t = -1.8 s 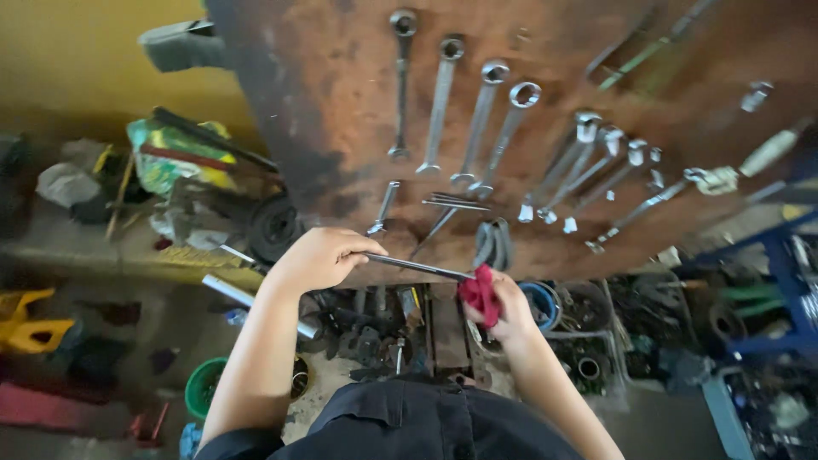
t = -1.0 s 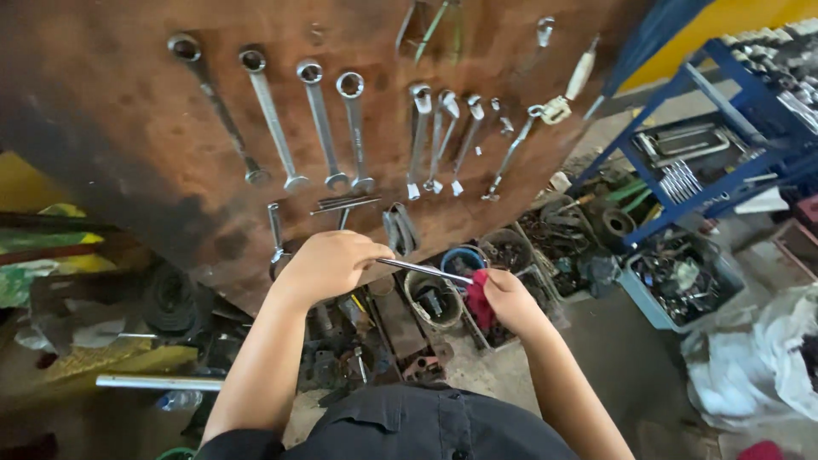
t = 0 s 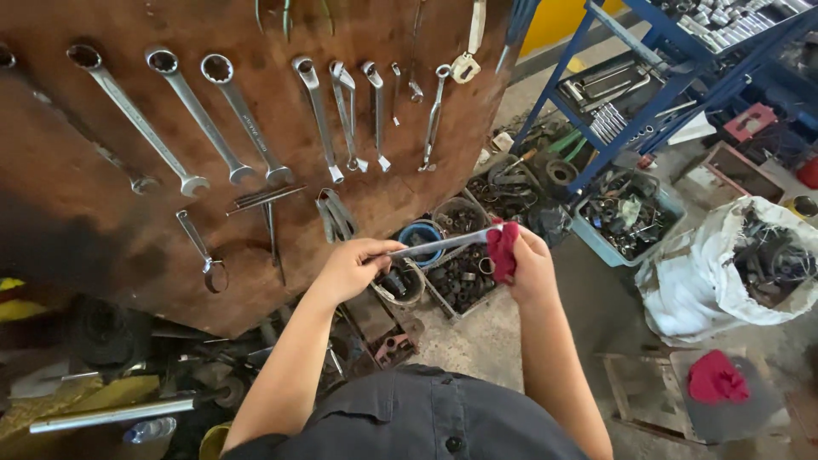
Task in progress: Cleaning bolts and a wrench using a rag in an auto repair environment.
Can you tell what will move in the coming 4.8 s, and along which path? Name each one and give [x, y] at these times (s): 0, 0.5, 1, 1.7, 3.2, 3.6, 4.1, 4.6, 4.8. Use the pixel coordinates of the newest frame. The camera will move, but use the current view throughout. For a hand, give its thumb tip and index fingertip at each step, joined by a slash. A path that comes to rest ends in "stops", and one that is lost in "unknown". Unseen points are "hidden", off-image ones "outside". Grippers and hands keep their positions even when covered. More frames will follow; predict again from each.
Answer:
large silver combination wrench: [438, 244] [434, 221] [462, 246] [488, 228] [490, 246] [490, 236] [457, 238] [415, 234] [404, 234]
red rag: [502, 252] [506, 251] [488, 230] [467, 246] [498, 242] [462, 269] [448, 277] stops
left hand: [389, 262]/[401, 248] [394, 251]/[405, 238] [426, 276]/[436, 260] [445, 263]/[451, 252] [453, 277]/[446, 256] [453, 279]/[452, 255] [459, 238]/[461, 234] [411, 225]/[412, 219] [399, 223]/[400, 219]
right hand: [515, 229]/[499, 228] [518, 241]/[504, 229] [500, 219]/[486, 212] [481, 237]/[465, 228] [509, 232]/[491, 221] [470, 261]/[460, 255] [454, 276]/[443, 273] [447, 282]/[444, 279] [447, 279]/[444, 273]

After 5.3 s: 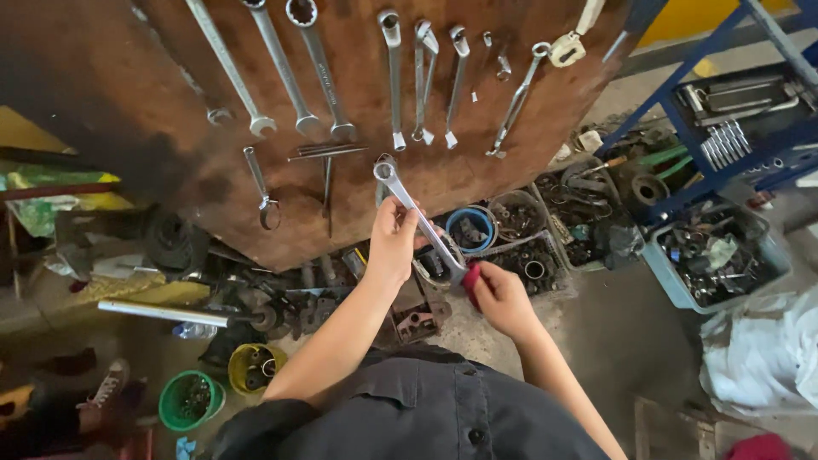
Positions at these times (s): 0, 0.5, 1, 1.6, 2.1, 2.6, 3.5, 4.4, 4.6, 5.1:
large silver combination wrench: [427, 226] [389, 231] [302, 250] [219, 253] [195, 249] [188, 253] [132, 251] [339, 198] [412, 176] [491, 174]
red rag: [472, 282] [448, 281] [374, 285] [307, 272] [296, 264] [281, 265] [274, 262] [406, 212] [484, 187] [573, 176]
left hand: [415, 209]/[416, 204] [376, 221]/[374, 211] [291, 245]/[283, 237] [206, 248]/[196, 243] [183, 245]/[171, 240] [168, 251]/[159, 248] [109, 249]/[98, 244] [326, 192]/[314, 185] [400, 169]/[389, 166] [473, 173]/[458, 168]
right hand: [473, 280]/[470, 285] [450, 273]/[443, 274] [373, 280]/[370, 283] [306, 268]/[300, 270] [290, 258]/[289, 263] [278, 265]/[273, 261] [274, 249]/[266, 245] [399, 218]/[407, 215] [482, 182]/[469, 182] [582, 155]/[563, 162]

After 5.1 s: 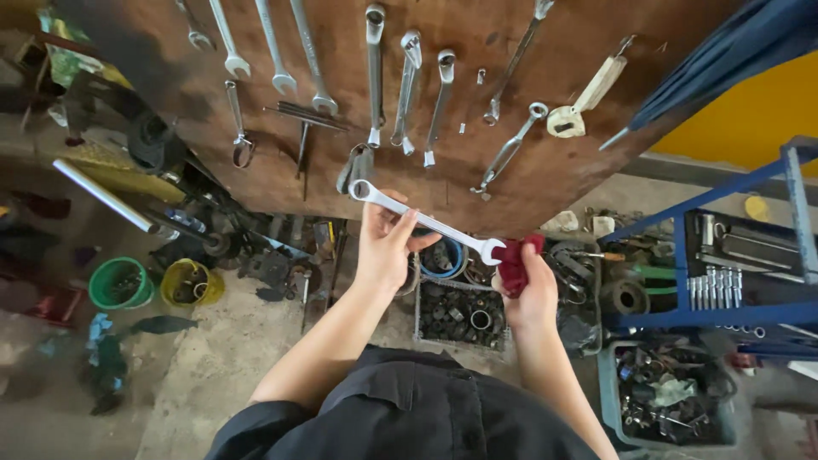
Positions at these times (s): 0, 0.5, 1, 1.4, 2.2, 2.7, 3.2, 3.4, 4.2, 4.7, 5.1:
large silver combination wrench: [428, 222] [432, 236] [569, 256] [653, 266] [632, 264] [622, 258] [632, 252] [631, 252] [650, 255] [676, 273] [684, 249]
red rag: [515, 263] [508, 294] [616, 303] [707, 297] [679, 286] [637, 285] [621, 288] [621, 297] [645, 263] [736, 254] [625, 262]
left hand: [412, 213]/[401, 202] [419, 226]/[410, 212] [557, 247]/[547, 234] [640, 259]/[627, 248] [616, 261]/[607, 249] [617, 249]/[620, 236] [628, 250]/[633, 237] [628, 252]/[637, 241] [614, 305]/[614, 317] [623, 307]/[614, 324] [632, 283]/[640, 273]
right hand: [533, 247]/[513, 245] [527, 288]/[505, 271] [615, 288]/[607, 294] [709, 285]/[692, 296] [689, 271]/[666, 290] [653, 282]/[631, 269] [629, 288]/[615, 273] [628, 299]/[613, 292] [666, 259]/[642, 246] [747, 254]/[730, 249] [639, 263]/[621, 249]

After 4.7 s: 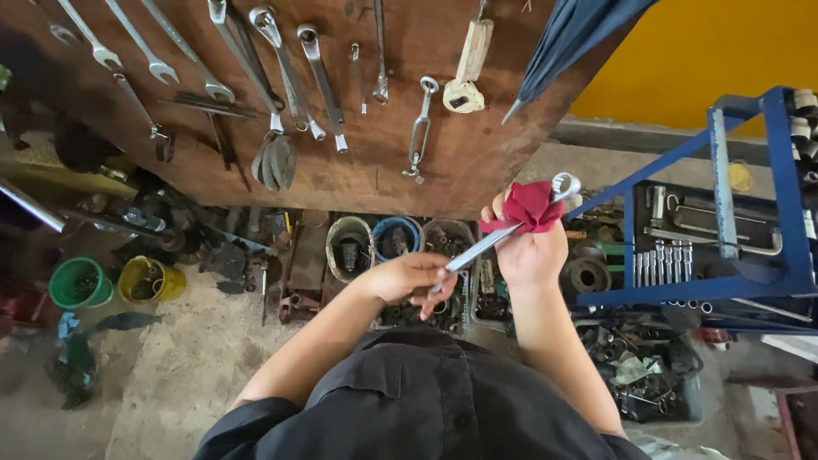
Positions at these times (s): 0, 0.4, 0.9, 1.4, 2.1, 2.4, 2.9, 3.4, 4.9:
large silver combination wrench: [498, 235] [497, 209] [494, 227] [483, 213] [523, 243] [486, 244] [311, 221] [228, 233] [135, 139]
red rag: [527, 208] [463, 228] [505, 209] [460, 226] [551, 222] [494, 235] [286, 257] [213, 213] [121, 178]
left hand: [445, 273]/[443, 291] [450, 247]/[455, 236] [432, 265]/[432, 286] [440, 256]/[441, 264] [482, 288]/[483, 302] [444, 293]/[446, 308] [275, 278]/[282, 298] [184, 279]/[188, 290] [108, 201]/[116, 206]
right hand: [535, 208]/[522, 204] [473, 228]/[461, 215] [524, 195]/[502, 192] [471, 226]/[455, 220] [577, 199]/[547, 209] [507, 220]/[496, 237] [294, 259]/[286, 257] [225, 191]/[211, 201] [116, 171]/[117, 167]

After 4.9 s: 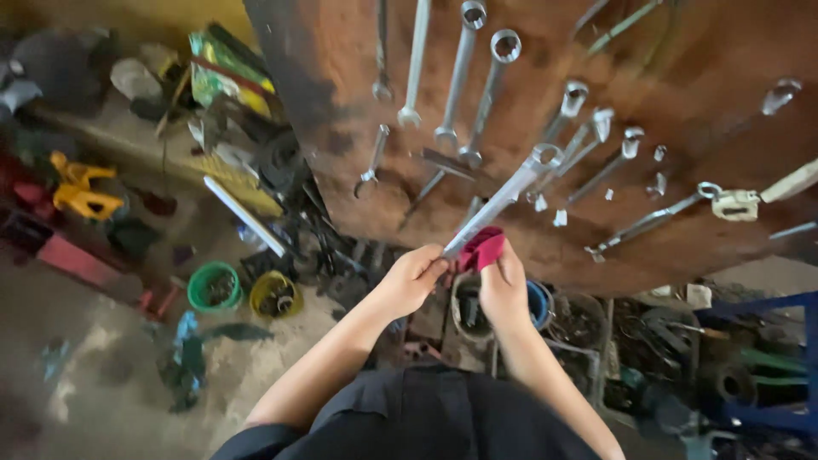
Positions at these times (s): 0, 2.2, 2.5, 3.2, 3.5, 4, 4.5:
large silver combination wrench: [489, 211] outside hidden hidden hidden hidden hidden
red rag: [482, 249] outside hidden hidden hidden hidden outside
smaller silver wrench with red label: hidden hidden outside [253, 245] [256, 232] [259, 235] [284, 216]
right hand: [487, 245]/[470, 236] outside outside outside outside outside outside

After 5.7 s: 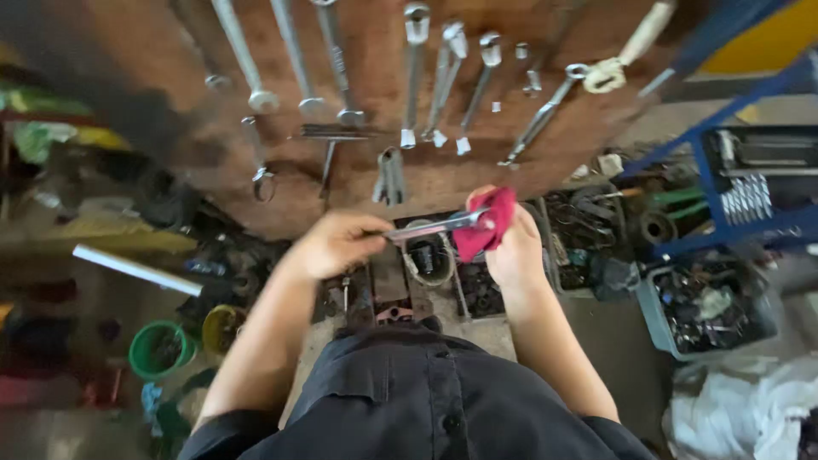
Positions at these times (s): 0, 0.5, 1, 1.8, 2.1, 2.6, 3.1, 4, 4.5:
red rag: [486, 222] [539, 245] [562, 273] [530, 234] [490, 209] [457, 186] [407, 202] [375, 199] [288, 287]
smaller silver wrench with red label: [426, 229] [477, 245] [509, 261] [478, 241] [451, 236] [426, 220] [352, 225] [325, 234] [226, 295]
left hand: [384, 251]/[395, 243] [435, 248]/[446, 245] [465, 263]/[478, 265] [432, 248]/[447, 245] [422, 256]/[443, 255] [400, 250]/[422, 246] [317, 236]/[325, 222] [292, 257]/[303, 244] [191, 303]/[206, 294]
right hand: [484, 217]/[470, 212] [551, 235]/[535, 231] [570, 259]/[562, 250] [544, 207]/[520, 228] [507, 181]/[493, 194] [455, 174]/[450, 180] [414, 198]/[406, 206] [377, 194]/[369, 200] [302, 283]/[305, 279]

